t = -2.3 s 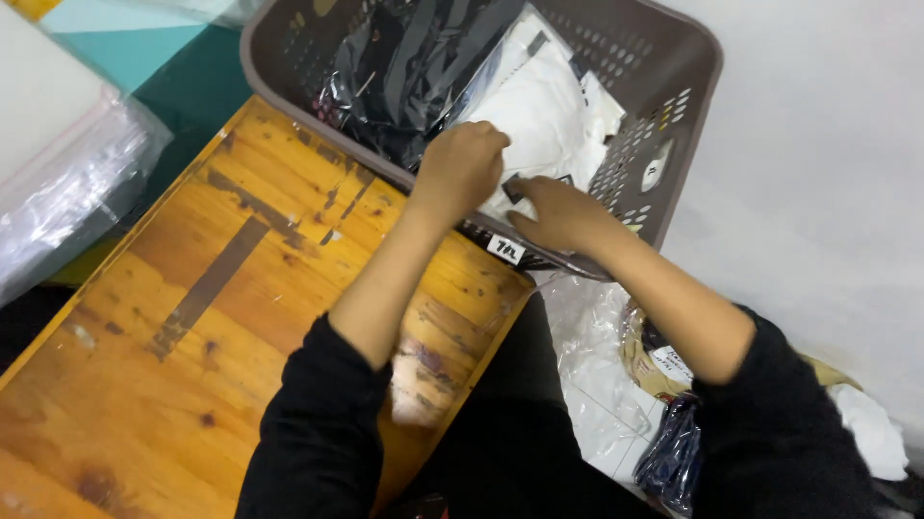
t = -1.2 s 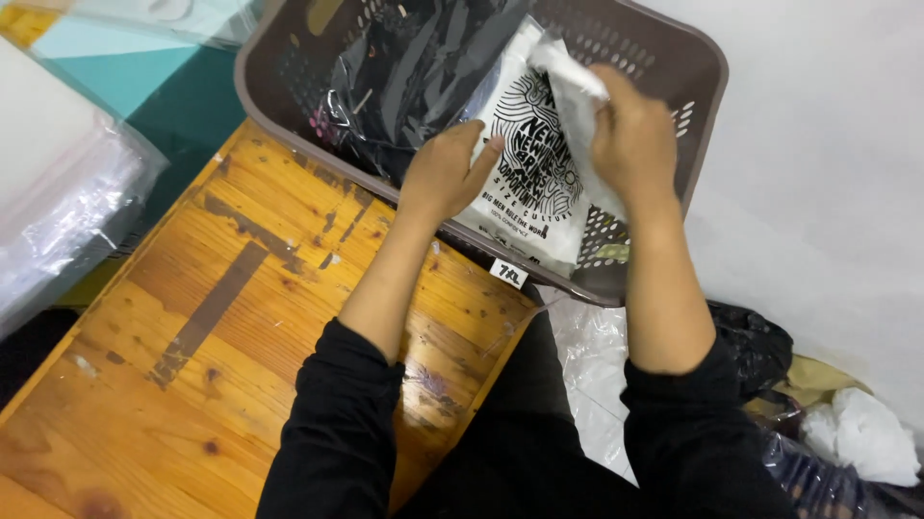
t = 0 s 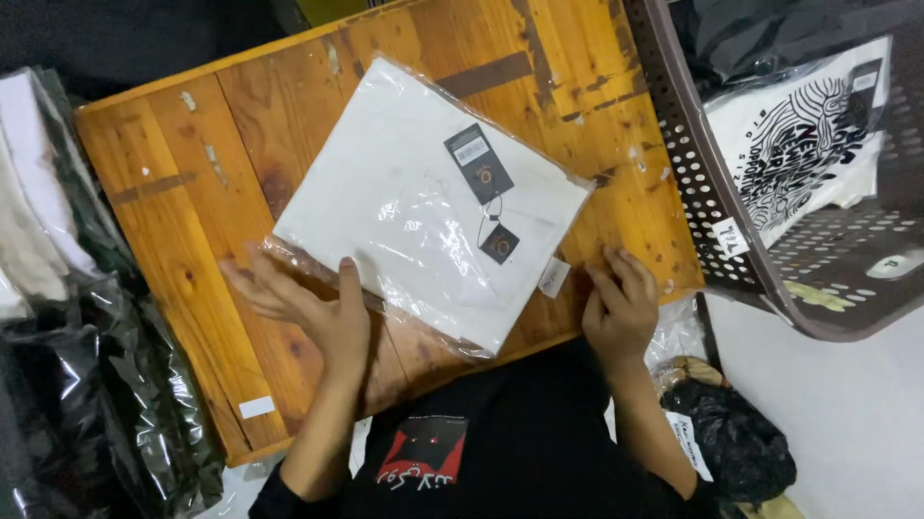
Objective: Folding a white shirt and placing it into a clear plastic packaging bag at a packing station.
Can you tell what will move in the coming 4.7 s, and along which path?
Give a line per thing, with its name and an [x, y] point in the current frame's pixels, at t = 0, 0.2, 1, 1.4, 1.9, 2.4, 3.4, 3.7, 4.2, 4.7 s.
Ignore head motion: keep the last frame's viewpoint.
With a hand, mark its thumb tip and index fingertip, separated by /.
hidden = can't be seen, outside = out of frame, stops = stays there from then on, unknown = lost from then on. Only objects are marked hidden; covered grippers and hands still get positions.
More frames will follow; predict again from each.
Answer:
white collared shirt with black tags: [430, 206] [441, 205] [454, 263] [449, 268] [446, 267] [436, 275] [461, 301] [461, 301] [460, 287] [448, 285]
clear plastic bag with size sticker: [427, 213] [438, 211] [455, 267] [452, 273] [448, 270] [438, 277] [461, 305] [461, 305] [460, 292] [462, 288]
left hand: [352, 260]/[264, 241] [331, 213]/[289, 178] [381, 296]/[373, 251] [361, 305]/[348, 282] [371, 286]/[363, 256] [376, 294]/[362, 266] [383, 321]/[372, 267] [382, 316]/[371, 264] [381, 309]/[371, 253] [372, 305]/[361, 248]
right hand: [605, 276]/[586, 265] [568, 271]/[579, 249] [558, 252]/[581, 202] [557, 253]/[577, 208] [555, 253]/[571, 212] [549, 259]/[567, 220] [572, 295]/[573, 244] [574, 308]/[574, 235] [626, 238]/[582, 223] [722, 218]/[639, 200]

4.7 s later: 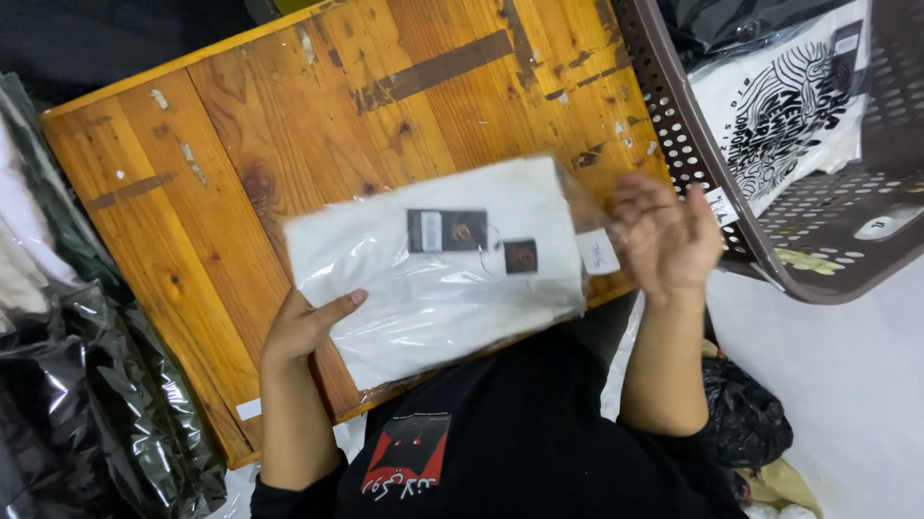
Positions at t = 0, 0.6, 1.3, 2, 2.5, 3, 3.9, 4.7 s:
white collared shirt with black tags: [436, 271] [439, 252] [433, 253] [428, 255] [425, 253] [482, 166] [482, 132] [482, 132]
clear plastic bag with size sticker: [450, 274] [445, 256] [449, 259] [437, 257] [428, 256] [358, 281] [280, 257] [454, 211]
left hand: [360, 297]/[345, 239] [354, 276]/[338, 228] [340, 277]/[333, 236] [313, 257]/[320, 225] [304, 254]/[319, 229] [221, 322]/[230, 284] [195, 371]/[134, 326] [317, 225]/[309, 197]
right hand: [705, 186]/[622, 173] [582, 252]/[574, 248] [605, 240]/[599, 236] [552, 243]/[569, 229] [534, 232]/[556, 209] [582, 80]/[592, 62] [437, 233]/[397, 230] [549, 192]/[540, 153]

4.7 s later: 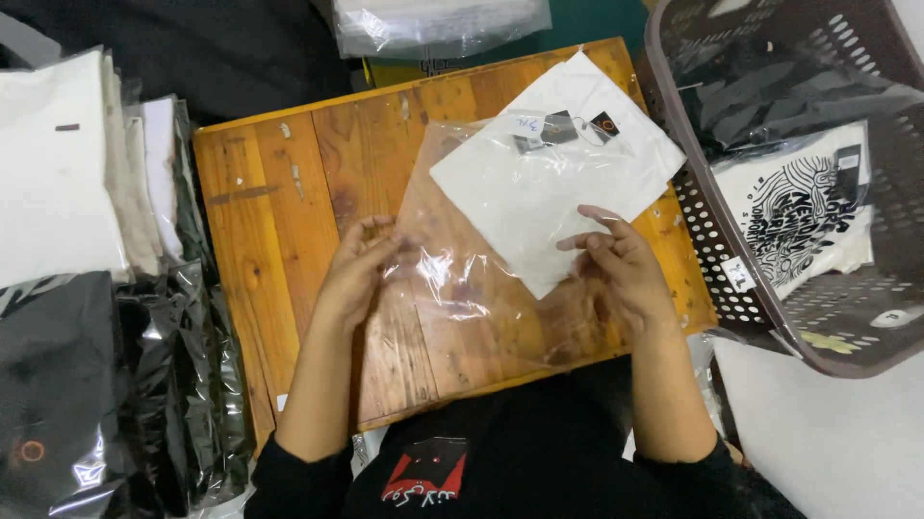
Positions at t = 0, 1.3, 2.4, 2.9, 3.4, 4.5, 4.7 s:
clear plastic bag with size sticker: [508, 245] [472, 284] [479, 286] [494, 283] [495, 276] [518, 323] [631, 321]
left hand: [396, 240]/[390, 219] [375, 245]/[347, 233] [476, 343]/[493, 306] [469, 363]/[470, 313] [455, 374]/[440, 333] [424, 330]/[394, 308] [478, 302]/[456, 252]
right hand: [590, 239]/[585, 208] [567, 278]/[602, 219] [500, 359]/[496, 351] [517, 318]/[515, 312] [530, 299]/[555, 300] [576, 349]/[601, 334] [691, 374]/[713, 379]

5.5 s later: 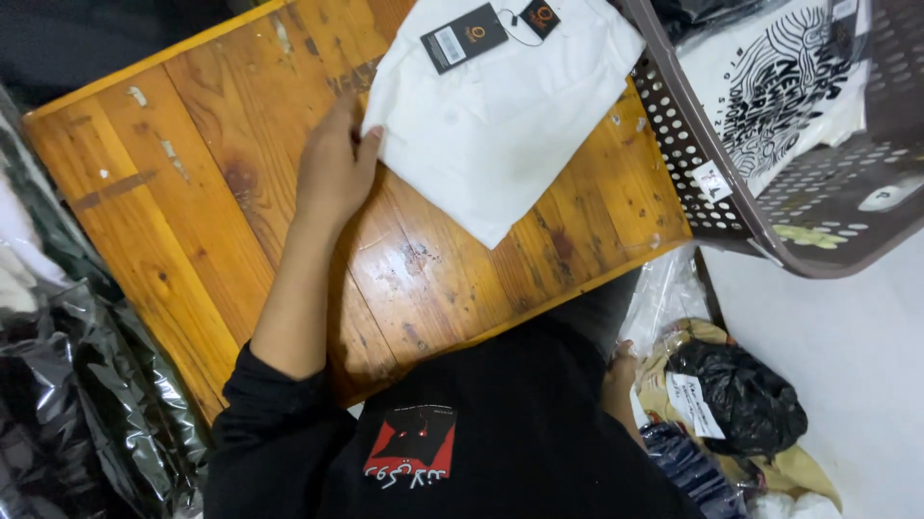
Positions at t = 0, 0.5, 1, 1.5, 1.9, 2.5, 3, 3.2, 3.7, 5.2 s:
white collared shirt with black tags: [498, 104] [461, 175] [456, 196] [453, 196] [456, 200] [450, 183] [448, 182] [449, 184] [445, 178] [432, 196]
left hand: [380, 134]/[364, 107] [419, 320]/[410, 328] [350, 184]/[321, 173] [323, 157]/[313, 162] [340, 166]/[324, 158] [324, 143]/[309, 119] [304, 125]/[302, 110] [317, 140]/[309, 110] [487, 311]/[456, 236] [422, 303]/[420, 279]
right hand: [633, 335]/[624, 345] [674, 334]/[665, 348] [633, 198]/[639, 179] [516, 113]/[530, 102] [505, 113]/[511, 108] [480, 52]/[480, 50] [481, 61]/[485, 56] [479, 92]/[496, 40] [492, 279]/[502, 215] [532, 231]/[495, 207]

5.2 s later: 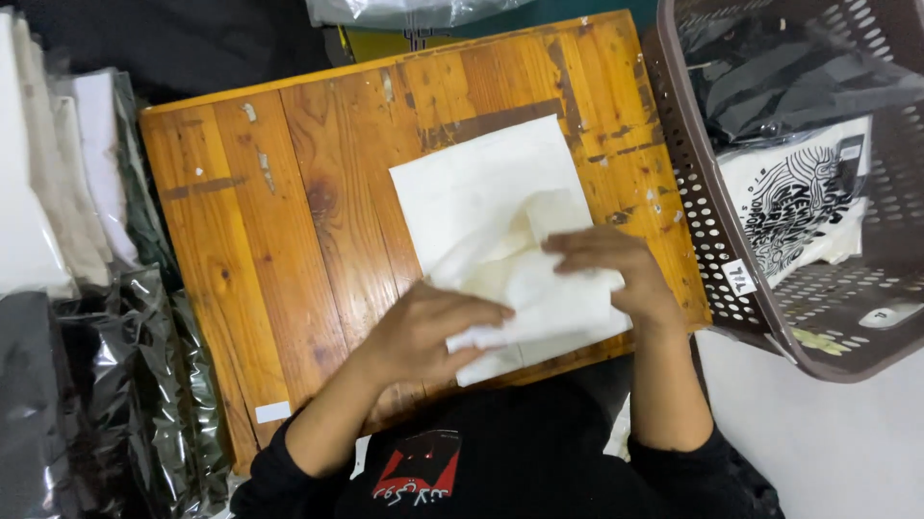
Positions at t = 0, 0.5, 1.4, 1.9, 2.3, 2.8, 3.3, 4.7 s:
white collared shirt with black tags: [513, 252] [520, 270] [514, 275] [533, 292] [501, 270] [475, 262] [502, 262] [456, 217]
left hand: [497, 348]/[502, 326] [532, 298]/[517, 236] [520, 296]/[528, 267] [469, 165]/[456, 130] [342, 132]/[341, 130] [459, 230]/[451, 190] [487, 263]/[484, 225] [489, 294]/[440, 253]
right hand: [601, 299]/[561, 271] [588, 343]/[581, 337] [565, 344]/[573, 338] [620, 405]/[624, 409] [628, 379]/[631, 385] [631, 362]/[641, 358] [626, 363]/[631, 352] [484, 169]/[519, 105]

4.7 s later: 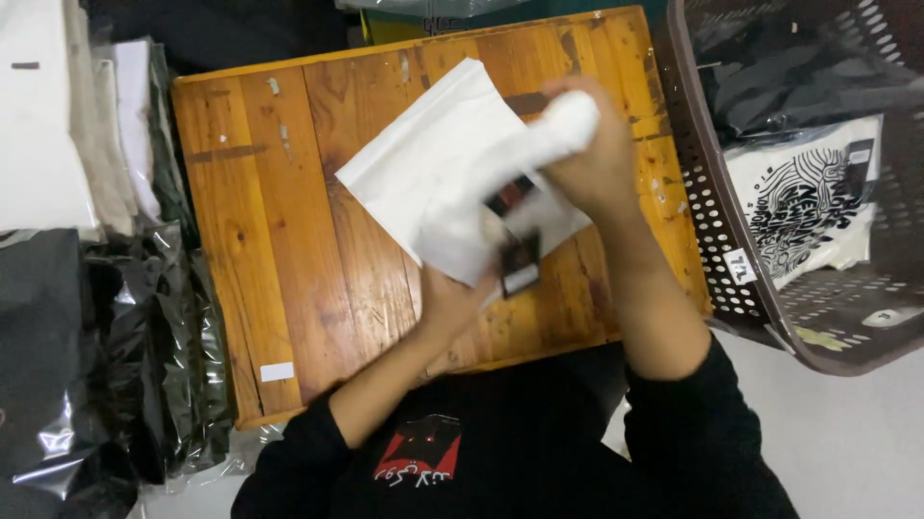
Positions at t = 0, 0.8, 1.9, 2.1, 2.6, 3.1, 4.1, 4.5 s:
white collared shirt with black tags: [465, 176] [452, 196] [443, 188] [443, 188] [443, 188] [443, 188] [445, 235] [434, 237]
left hand: [493, 266]/[448, 224] [392, 194]/[384, 189] [435, 193]/[406, 137] [490, 271]/[474, 209] [512, 342]/[503, 268] [472, 260]/[460, 239] [461, 241]/[451, 228] [456, 236]/[445, 229]
right hand: [494, 142]/[531, 80] [496, 123]/[506, 119] [517, 186]/[526, 144] [543, 190]/[545, 142] [528, 222]/[538, 182] [482, 226]/[480, 225] [462, 248]/[471, 241] [451, 242]/[465, 242]

